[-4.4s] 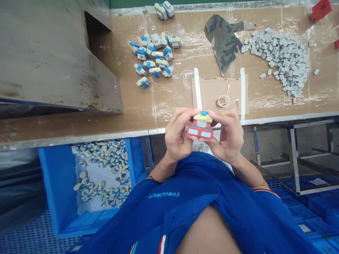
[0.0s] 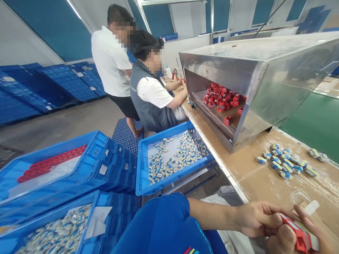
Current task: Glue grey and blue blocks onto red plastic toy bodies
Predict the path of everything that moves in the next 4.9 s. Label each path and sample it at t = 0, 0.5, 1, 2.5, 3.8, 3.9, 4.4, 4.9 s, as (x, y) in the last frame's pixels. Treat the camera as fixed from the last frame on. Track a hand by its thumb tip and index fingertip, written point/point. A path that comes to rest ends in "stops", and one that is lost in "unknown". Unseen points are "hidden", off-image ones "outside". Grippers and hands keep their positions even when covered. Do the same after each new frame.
red toy body with grey and blue blocks: (298, 233) (294, 228) (289, 222) (280, 212) stops
left hand: (284, 223)/(294, 222) (282, 218)/(291, 217) (280, 216)/(289, 212) (276, 206)/(282, 208) (274, 203)/(282, 204) stops

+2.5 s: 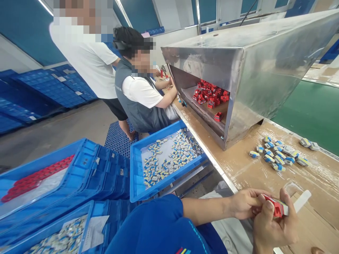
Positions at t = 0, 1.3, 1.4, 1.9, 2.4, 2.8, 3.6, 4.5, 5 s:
red toy body with grey and blue blocks: (274, 207) (275, 204) (274, 204) (275, 204) (275, 204) (275, 204) (273, 206) (261, 222) (255, 237)
left hand: (270, 201)/(276, 201) (267, 198)/(276, 198) (267, 200)/(276, 198) (266, 200)/(274, 197) (267, 198)/(274, 197) (266, 198)/(274, 196) (268, 202)/(275, 200) (273, 245)/(289, 235) outside

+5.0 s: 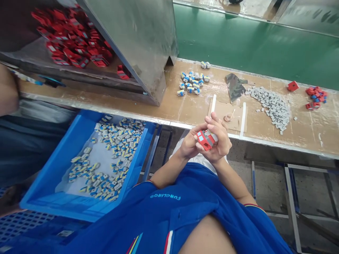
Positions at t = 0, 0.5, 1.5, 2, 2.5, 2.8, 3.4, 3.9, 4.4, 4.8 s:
red toy body with grey and blue blocks: (206, 140) (204, 130) (220, 75) (226, 54) stops
red plastic toy body: hidden hidden hidden hidden (57, 39) (128, 102) (222, 132) (225, 127) (221, 127) (219, 123)
left hand: (206, 133)/(211, 127) (204, 117)/(212, 109) (234, 38)/(225, 38) (115, 77)/(121, 84) (102, 51)/(93, 49) (139, 104)/(135, 98) (230, 139)/(221, 134) (224, 128)/(227, 122) (225, 133)/(227, 125) (222, 128)/(222, 122)
right hand: (197, 142)/(206, 126) (200, 119)/(205, 100) (255, 125)/(255, 125) unknown

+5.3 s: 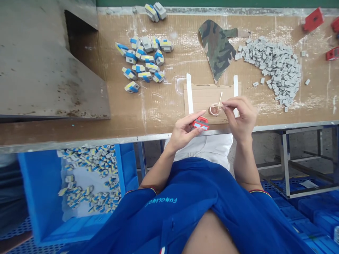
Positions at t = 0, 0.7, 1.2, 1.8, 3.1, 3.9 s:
cotton swab: (221, 106) (226, 108) (219, 122) (215, 123) (223, 109) (223, 109)
left hand: (205, 130)/(206, 112) (206, 130)/(206, 115) (210, 130)/(205, 118) (211, 130)/(205, 119) (207, 129)/(204, 118) (208, 133)/(206, 119)
right hand: (223, 106)/(220, 106) (234, 105)/(237, 108) (221, 124)/(227, 124) (212, 125)/(216, 125) (250, 85)/(250, 86) (248, 111)/(246, 107)

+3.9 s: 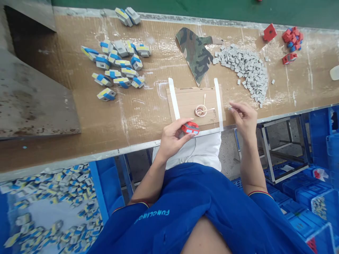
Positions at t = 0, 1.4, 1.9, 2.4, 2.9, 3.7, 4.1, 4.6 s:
small grey block: (231, 108) (195, 128) (194, 126) (193, 127) (193, 129) hidden hidden hidden
left hand: (196, 135)/(193, 121) (196, 137)/(193, 122) (196, 137)/(193, 122) (195, 136)/(193, 122) (194, 136)/(194, 124) (194, 140)/(198, 123) (193, 140)/(197, 129) (193, 139)/(197, 123)
right hand: (230, 110)/(228, 107) (198, 128)/(195, 130) (197, 126)/(193, 125) (197, 127)/(192, 128) (195, 130)/(191, 135) (195, 137)/(198, 138) stops

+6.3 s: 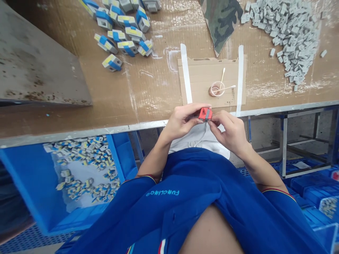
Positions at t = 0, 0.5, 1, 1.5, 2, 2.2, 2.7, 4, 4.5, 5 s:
red plastic toy body: (206, 114) (206, 115) (205, 114) (201, 114) (202, 117) (202, 119) (206, 111) (203, 107) stops
cotton swab: (227, 87) (227, 87) (227, 87) (227, 87) (227, 87) (227, 87) (227, 87) (224, 99) (218, 103) (215, 101)
left hand: (205, 122)/(211, 107) (206, 123)/(210, 109) (206, 123)/(209, 110) (203, 123)/(209, 107) (203, 124)/(210, 109) (203, 126)/(209, 112) (208, 120)/(211, 104) (208, 117)/(206, 101) stops
right hand: (210, 122)/(211, 127) (210, 122)/(214, 128) (210, 121)/(214, 128) (207, 123)/(206, 126) (207, 122)/(208, 132) (207, 124)/(207, 131) (228, 93)/(235, 80) (223, 101)/(226, 100) (217, 104)/(220, 103) (215, 104)/(216, 101)

